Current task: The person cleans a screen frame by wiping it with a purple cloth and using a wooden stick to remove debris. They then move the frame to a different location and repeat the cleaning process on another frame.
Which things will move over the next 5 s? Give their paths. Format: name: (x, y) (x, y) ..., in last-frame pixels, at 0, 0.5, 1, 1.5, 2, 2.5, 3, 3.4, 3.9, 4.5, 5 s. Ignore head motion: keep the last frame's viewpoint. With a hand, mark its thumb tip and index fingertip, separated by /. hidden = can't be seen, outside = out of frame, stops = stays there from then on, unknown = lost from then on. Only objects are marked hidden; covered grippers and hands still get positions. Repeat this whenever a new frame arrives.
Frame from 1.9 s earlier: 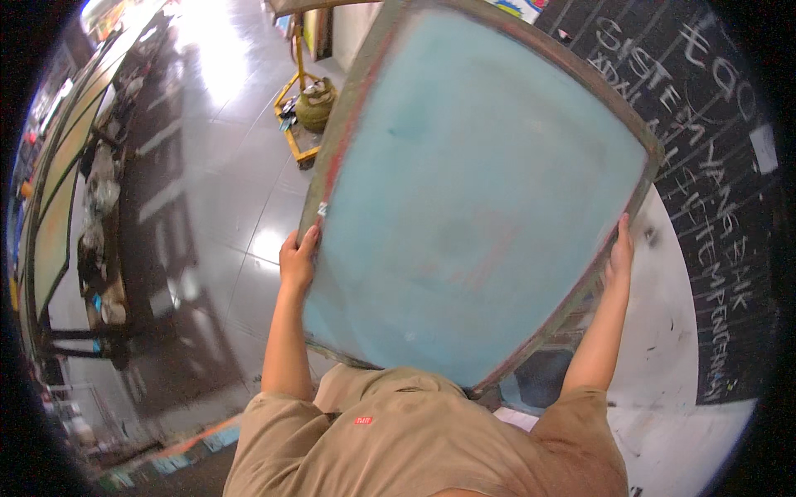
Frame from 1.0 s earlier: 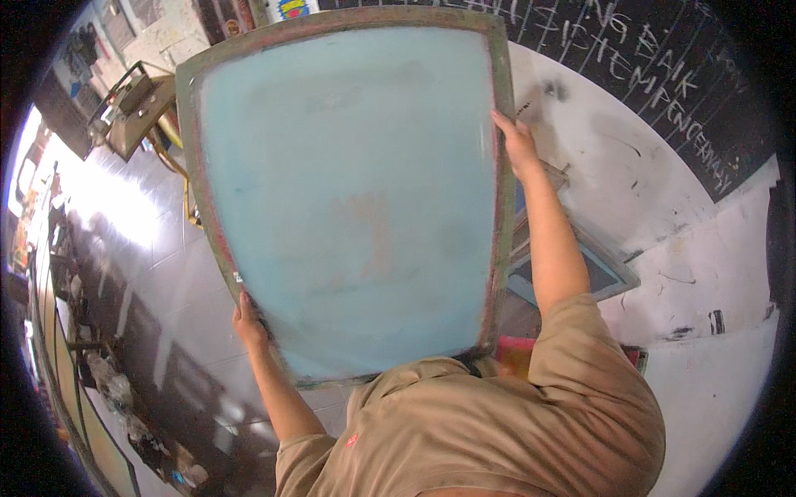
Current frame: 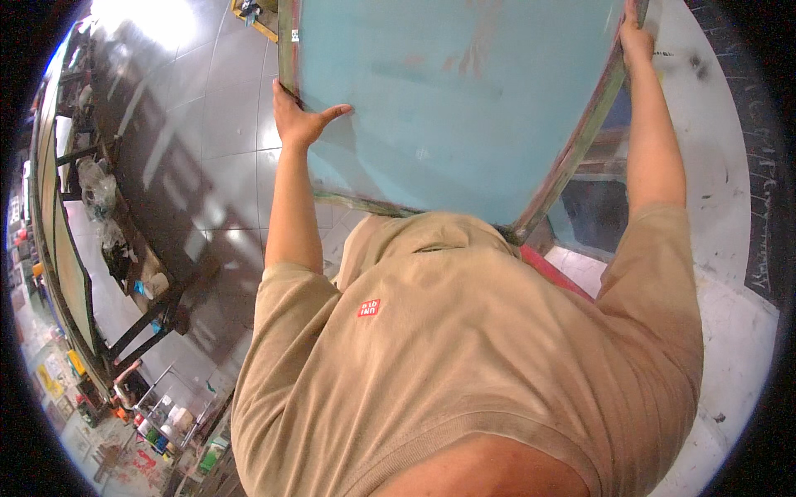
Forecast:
large light blue screen printing frame: (458, 50) (463, 48) (483, 52) (487, 41) (498, 34) outside (532, 80) (493, 143) (434, 123) (339, 155) (250, 211)
left hand: (342, 105)/(281, 82) (364, 79)/(269, 80) (395, 85)/(294, 69) (382, 86)/(287, 76) (363, 105)/(288, 76) unknown
right hand: (622, 2)/(633, 30) (647, 12)/(650, 39) (658, 40)/(658, 69) (659, 35)/(663, 63) (656, 21)/(654, 39) (694, 58)/(700, 69) (615, 113)/(636, 115) (564, 167)/(576, 161) (577, 187)/(573, 186) (496, 94)/(494, 94) (399, 72)/(398, 73)

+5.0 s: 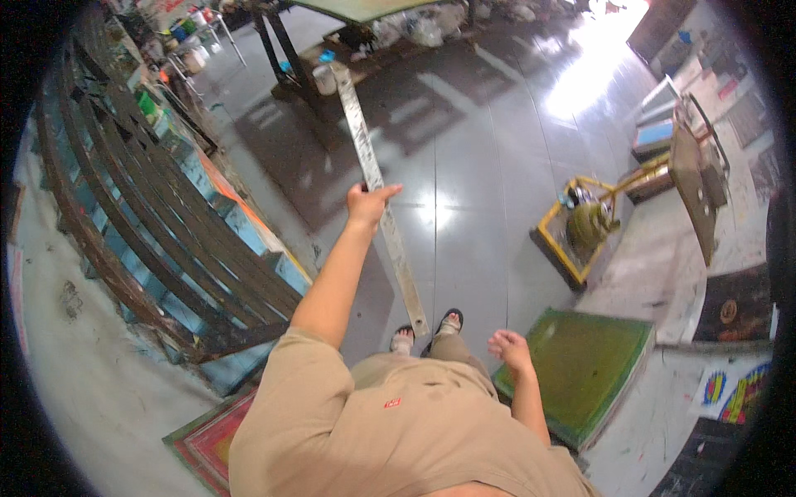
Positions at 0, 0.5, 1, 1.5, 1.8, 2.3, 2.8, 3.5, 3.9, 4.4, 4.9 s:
large light blue screen printing frame: (382, 211) (323, 148) (253, 127) (220, 93) (209, 75) (201, 45) (212, 20) (229, 13) outside outside outside
left hand: (395, 187)/(376, 184) (301, 120)/(291, 121) (242, 104)/(234, 107) (211, 81)/(208, 85) (194, 67)/(193, 70) (197, 34)/(197, 37) (209, 11)/(210, 11) outside/(230, 0) outside outside outside
right hand: (495, 335)/(494, 333) (491, 217)/(489, 220) (362, 134)/(365, 140) (306, 92)/(309, 96) (255, 59)/(259, 63) (228, 13)/(229, 12) (242, 5)/(247, 5) outside outside outside outside

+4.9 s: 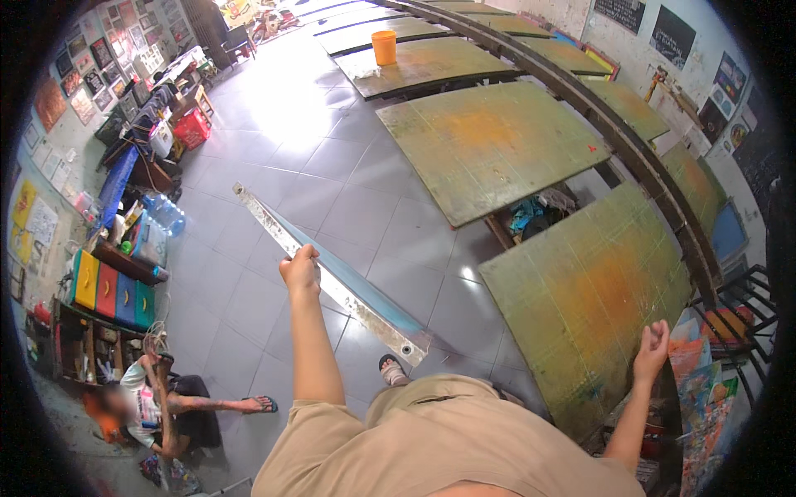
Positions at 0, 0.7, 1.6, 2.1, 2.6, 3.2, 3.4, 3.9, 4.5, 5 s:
large light blue screen printing frame: (338, 276) (253, 172) (245, 59) (330, 33) (353, 34) (365, 31) (367, 33) (370, 34) (379, 46) (358, 23)
left hand: (313, 248)/(305, 249) (216, 137)/(214, 136) (182, 109)/(184, 105) (265, 56)/(264, 57) (297, 47)/(298, 52) (309, 45)/(309, 50) (311, 44)/(311, 49) (314, 43)/(314, 49) (310, 33)/(309, 40) (329, 26)/(328, 27)
right hand: (648, 330)/(659, 321) (349, 222)/(354, 233) (284, 33)/(294, 33) (350, 11)/(367, 12) (385, 32)/(400, 35) (396, 34)/(407, 37) (402, 38)/(413, 40) (405, 36)/(415, 40) (412, 37)/(428, 41) (359, 29)/(373, 22)

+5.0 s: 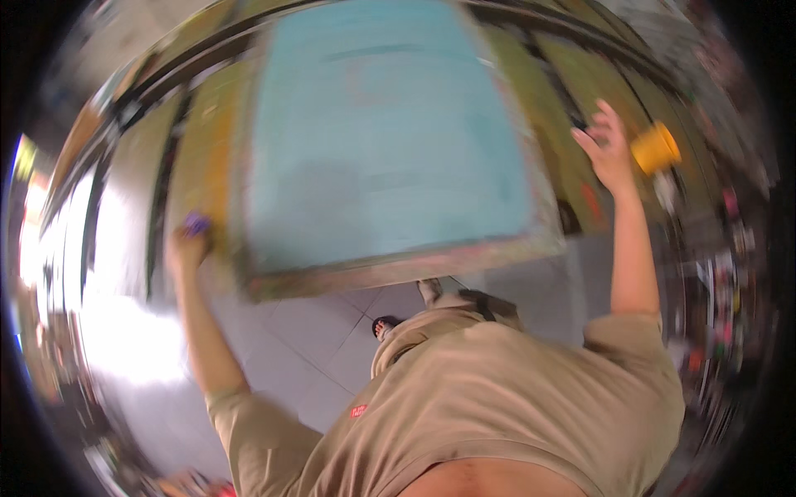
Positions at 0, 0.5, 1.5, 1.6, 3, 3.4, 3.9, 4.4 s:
purple stringy cloth: (195, 225) (180, 226) (593, 133) (599, 134) hidden hidden (548, 132) (566, 104)
orange plastic cup: (654, 148) (654, 148) (558, 142) (557, 142) (552, 137) stops
left hand: (203, 224)/(193, 232) (170, 248)/(167, 232) (586, 148)/(562, 112) (592, 143)/(571, 109) (467, 240)/(437, 231) (463, 246)/(439, 237) (478, 218)/(459, 206) (480, 207)/(459, 198)
right hand: (575, 131)/(596, 102) (660, 160)/(678, 153) (574, 163)/(578, 135) (575, 164)/(577, 133) (553, 144)/(537, 154) (549, 146)/(534, 156) (560, 127)/(533, 130) (562, 118)/(558, 116)

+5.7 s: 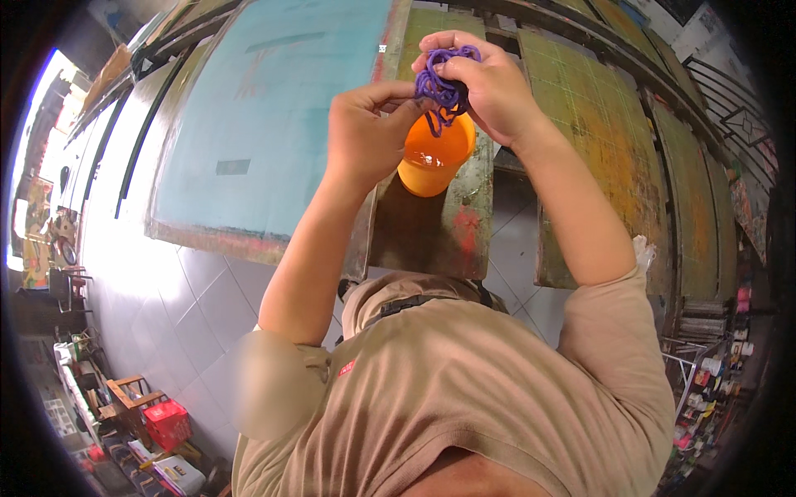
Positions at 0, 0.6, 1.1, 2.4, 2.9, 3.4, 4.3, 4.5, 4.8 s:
purple stringy cloth: (444, 80) (450, 90) (442, 94) (425, 87) (421, 93) (389, 105) (233, 158) (253, 180) (254, 184)
left hand: (424, 101)/(426, 93) (422, 103)/(407, 78) (413, 83)/(435, 96) (260, 158)/(290, 150) (238, 203)/(256, 191) (185, 215)/(193, 207) (195, 190)/(192, 180) stops
right hand: (439, 64)/(419, 51) (438, 79)/(425, 62) (433, 98)/(412, 77) (376, 88)/(402, 112) (380, 95)/(415, 115) (392, 126)/(359, 75) (242, 165)/(232, 158) (256, 174)/(249, 168) (262, 176)/(256, 172)

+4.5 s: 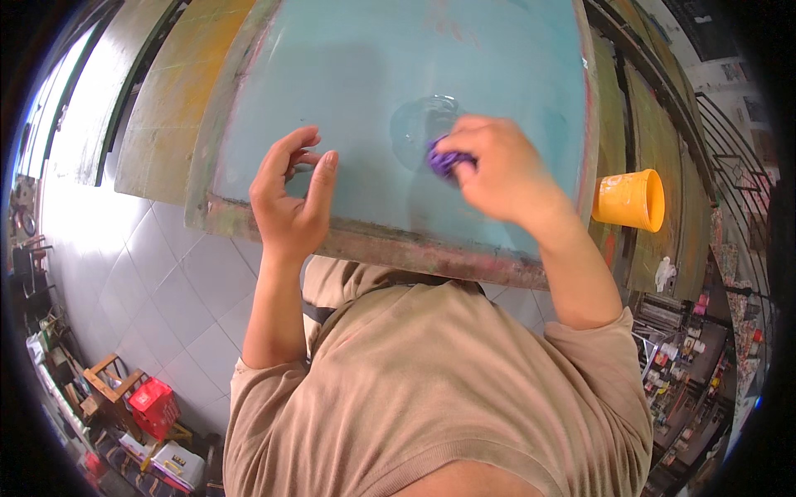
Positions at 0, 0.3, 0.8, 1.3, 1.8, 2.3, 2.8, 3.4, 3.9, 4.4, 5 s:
purple stringy cloth: (448, 158) (452, 165) (490, 138) (414, 146) (440, 163) (524, 126) (453, 154) (512, 98) (497, 87) (464, 71) (605, 155)
left hand: (331, 156)/(316, 132) (329, 157)/(316, 134) (323, 163)/(312, 140) (337, 162)/(321, 136) (334, 158)/(318, 135) (335, 157)/(320, 135) (332, 157)/(319, 134) (334, 156)/(319, 133) (334, 154)/(319, 132) (329, 156)/(315, 133) (302, 152)/(294, 129)
right hand: (457, 153)/(440, 137) (474, 161)/(456, 148) (492, 156)/(479, 141) (443, 160)/(422, 144) (455, 162)/(439, 148) (516, 136)/(515, 100) (468, 159)/(450, 143) (500, 74)/(494, 64) (495, 25)/(502, 100) (442, 4)/(465, 85) (594, 170)/(604, 132)

